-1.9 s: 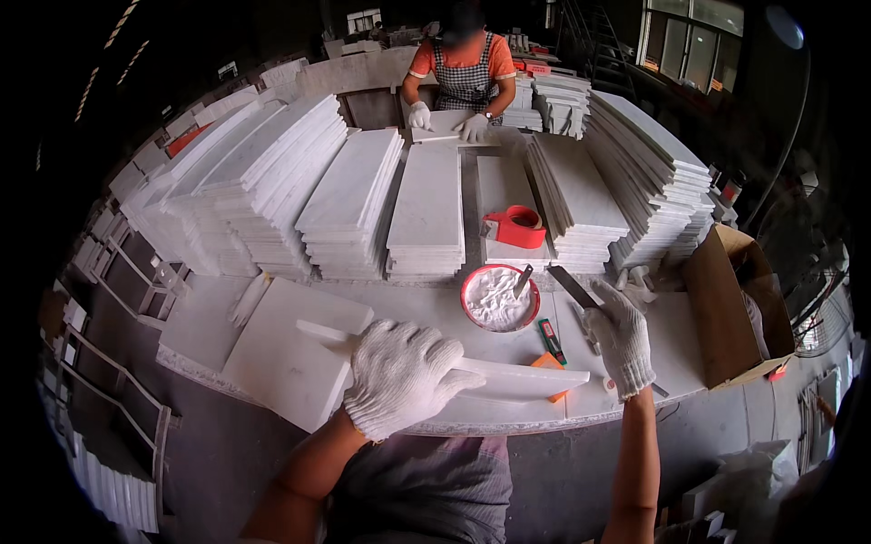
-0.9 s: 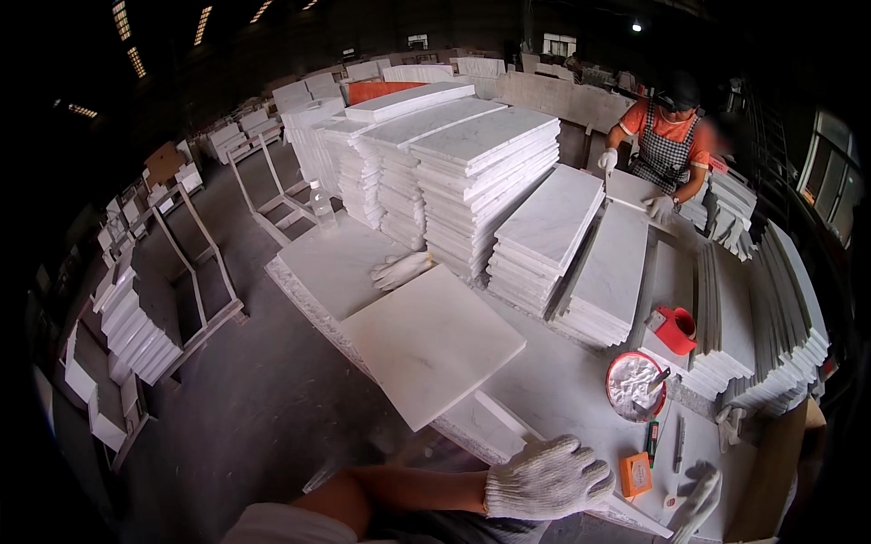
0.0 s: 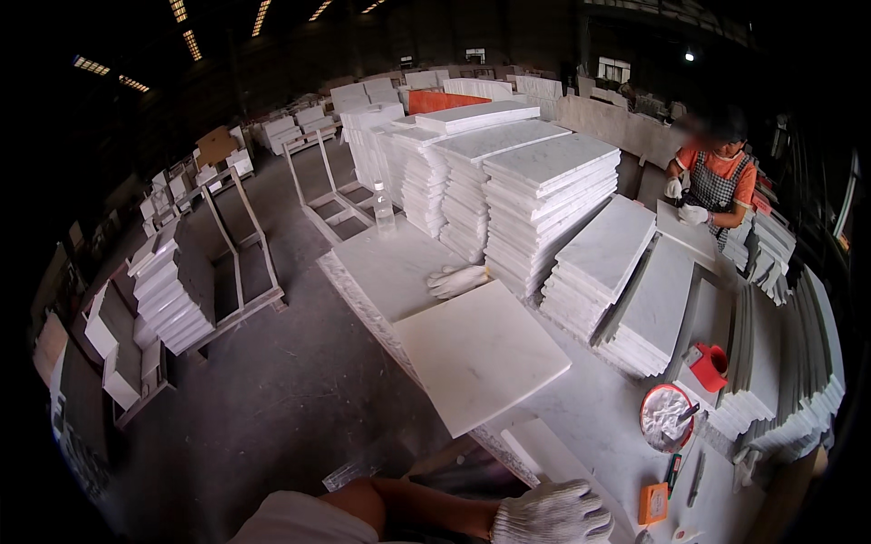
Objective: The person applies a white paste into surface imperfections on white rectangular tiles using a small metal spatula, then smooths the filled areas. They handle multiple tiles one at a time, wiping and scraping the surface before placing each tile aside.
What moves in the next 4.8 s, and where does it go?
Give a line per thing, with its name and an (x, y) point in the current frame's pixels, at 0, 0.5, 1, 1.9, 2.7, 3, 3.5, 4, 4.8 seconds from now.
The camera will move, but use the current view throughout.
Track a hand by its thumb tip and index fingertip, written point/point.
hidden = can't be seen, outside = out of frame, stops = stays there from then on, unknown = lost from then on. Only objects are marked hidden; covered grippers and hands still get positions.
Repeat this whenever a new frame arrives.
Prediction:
plain white square marble tile: (569, 487) (544, 491) (503, 433) (361, 315) (364, 285) (369, 288) (372, 289) (389, 302) (411, 288)
white square marble tile with dark mark: (482, 352) (482, 352) (482, 352) (482, 352) (482, 352) (476, 346) (481, 352) (492, 392) (500, 404)
left hand: (595, 534)/(600, 517) (516, 523)/(535, 512) (367, 449)/(391, 406) (319, 346)/(331, 334) (328, 301)/(338, 296) (333, 302)/(343, 298) (339, 306)/(349, 303) (352, 318)/(358, 316) (372, 329)/(363, 323)
right hand: (633, 543)/(607, 538) outside/(608, 534) (526, 500)/(532, 482) (408, 399)/(409, 390) (494, 460)/(480, 465) (473, 428)/(454, 432) (477, 426)/(466, 423) (499, 473)/(488, 472) (507, 488)/(494, 484)

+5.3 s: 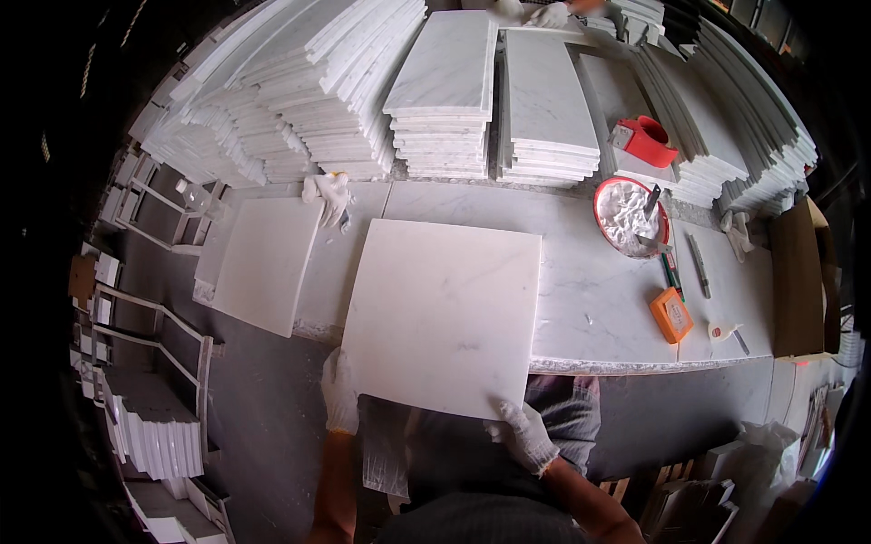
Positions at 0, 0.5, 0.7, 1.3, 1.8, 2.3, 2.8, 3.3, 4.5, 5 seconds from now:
white square marble tile with dark mark: (444, 314) (500, 308) (508, 303) stops
left hand: (342, 357)/(344, 349) (397, 362)/(383, 356) (409, 355)/(381, 350) (577, 343)/(580, 296) (536, 422)/(542, 376) (469, 425)/(472, 415) (490, 443)/(490, 431) (513, 448)/(506, 439) (496, 360)/(499, 337) (484, 352)/(486, 332)
right hand: (505, 402)/(490, 398) (572, 383)/(561, 383) (582, 379)/(587, 362) (579, 428)/(558, 431) (572, 432)/(556, 439) (587, 406)/(605, 377) (389, 401)/(384, 348) (537, 418)/(538, 377) (548, 356)/(554, 327) (538, 359)/(545, 326)

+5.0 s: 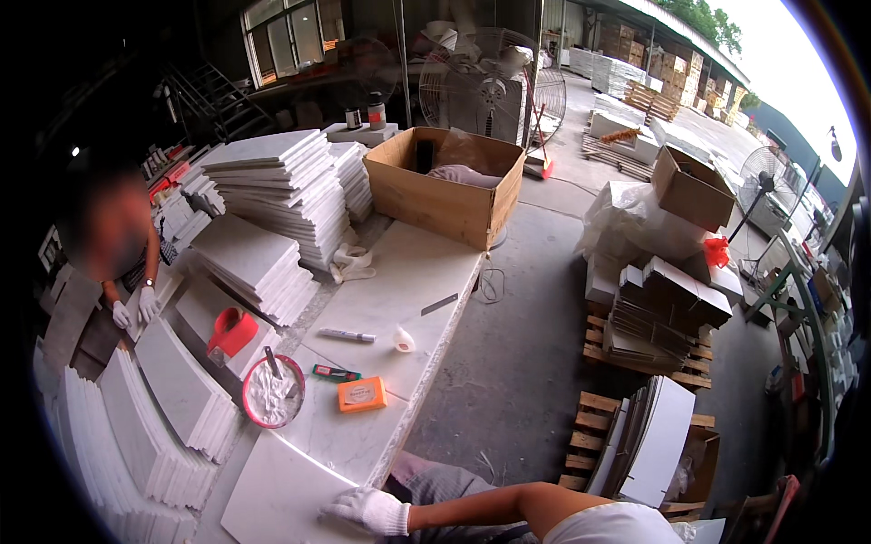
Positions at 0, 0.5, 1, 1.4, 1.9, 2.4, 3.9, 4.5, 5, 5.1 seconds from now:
white square marble tile with dark mark: (293, 496) (293, 496) (293, 496) (293, 496) (293, 496) (300, 521) (293, 520) (310, 516) stops
left hand: outside outside/(314, 542) (324, 541)/(310, 532) (323, 462)/(293, 444) outside outside outside outside stops
right hand: (351, 518)/(323, 505) (355, 513)/(329, 505) (397, 479)/(384, 469) (428, 465)/(421, 458) (406, 483)/(397, 475) (373, 506)/(360, 481) (364, 512)/(356, 488) (388, 492)/(375, 470) (387, 500)/(376, 478) (387, 500)/(376, 479)

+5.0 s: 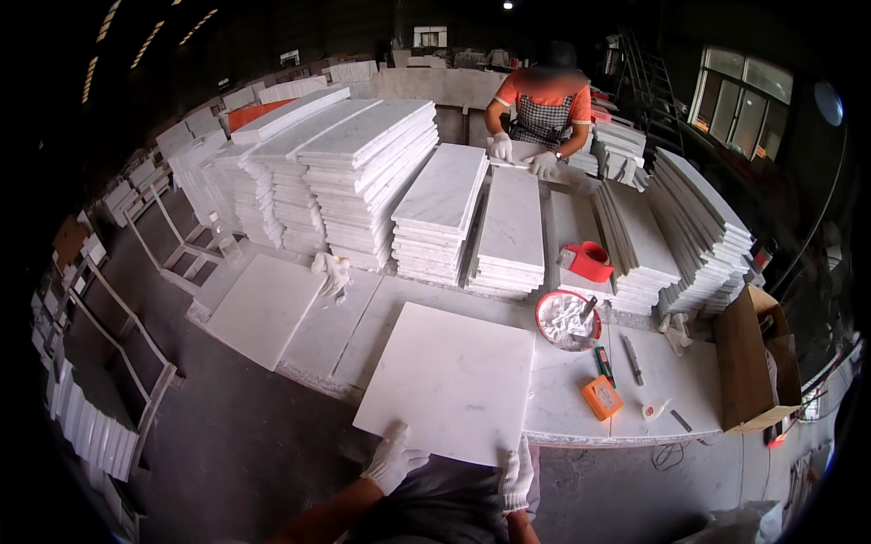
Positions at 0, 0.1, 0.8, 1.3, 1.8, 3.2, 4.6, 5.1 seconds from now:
small white glue bottle: (653, 411) (653, 411) (653, 411) (653, 411) (650, 416) (426, 400) (408, 375) (412, 374)
left hand: (402, 427)/(410, 430) (403, 426)/(411, 427) (390, 427)/(407, 441) (485, 498)/(474, 505) (531, 489)/(540, 471) (431, 415)/(428, 399) (420, 390)/(411, 376) (421, 385)/(415, 376)
right hand: (509, 453)/(522, 436) (511, 453)/(523, 437) (503, 455)/(515, 438) (626, 465)/(627, 467) (640, 424)/(656, 420) (487, 488)/(491, 463) (461, 459)/(459, 442) (469, 459)/(460, 450)

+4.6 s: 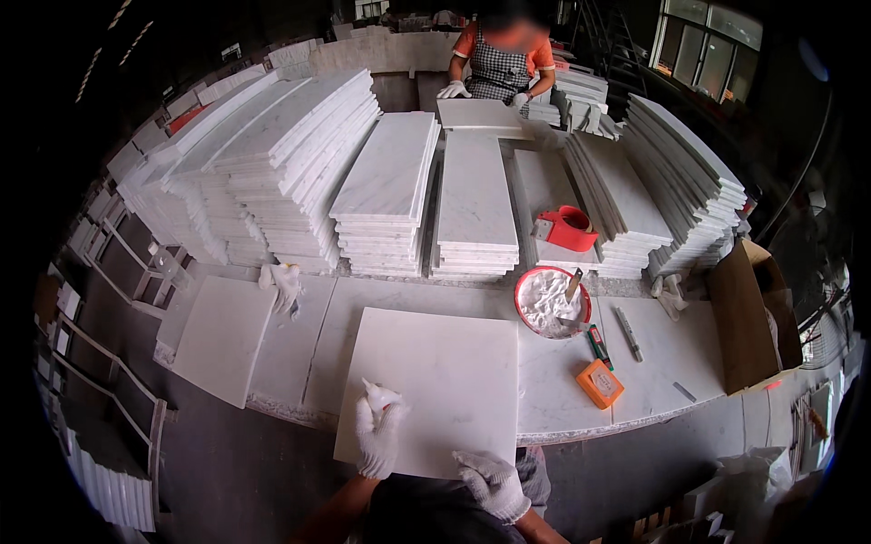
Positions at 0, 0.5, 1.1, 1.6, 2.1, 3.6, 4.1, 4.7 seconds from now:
small metal spatula blade: (573, 325) (573, 325) (573, 325) (573, 325) (573, 325) (553, 331) (555, 331) (545, 376)
right hand: (455, 482)/(450, 464) (462, 486)/(451, 476) (464, 464)/(451, 458) (464, 485)/(455, 477) (585, 344)/(604, 310) (568, 337)/(567, 331) (568, 337)/(567, 332) (563, 387)/(560, 379)

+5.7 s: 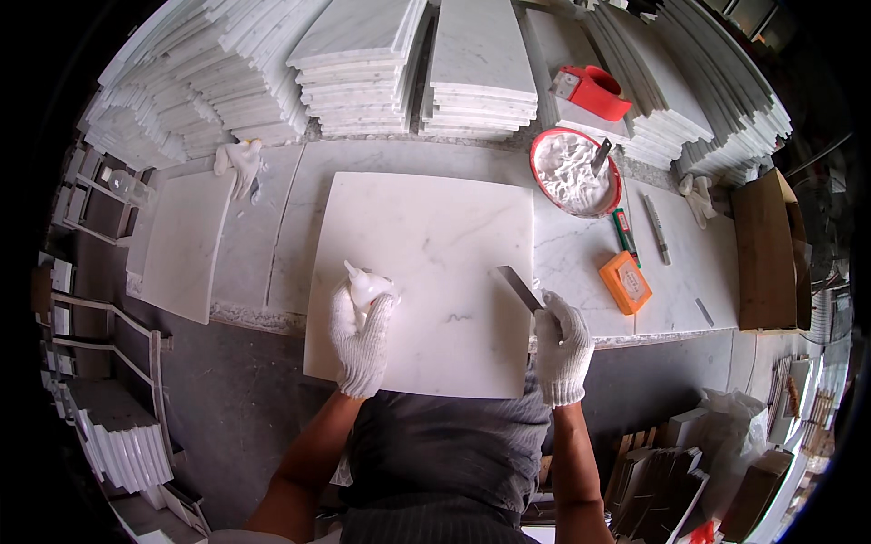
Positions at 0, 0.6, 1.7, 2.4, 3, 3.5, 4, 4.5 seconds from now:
small metal spatula blade: (521, 290) (560, 296) (506, 296) (509, 286) (499, 278) (510, 323) (473, 344) (469, 343)
small white glue bottle: (366, 284) (377, 279) (378, 282) (377, 282) (383, 282) (416, 262) (444, 257) (449, 260)
left hand: (387, 298)/(368, 278) (396, 292)/(378, 273) (397, 296)/(377, 273) (397, 297)/(376, 274) (398, 297)/(380, 274) (417, 275)/(410, 252) (431, 265)/(446, 241) (429, 264)/(447, 242)
right hand: (546, 315)/(549, 296) (555, 333)/(553, 312) (515, 319)/(513, 294) (520, 314)/(517, 288) (516, 313)/(509, 283) (519, 358)/(519, 325) (478, 375)/(487, 346) (478, 375)/(485, 348)

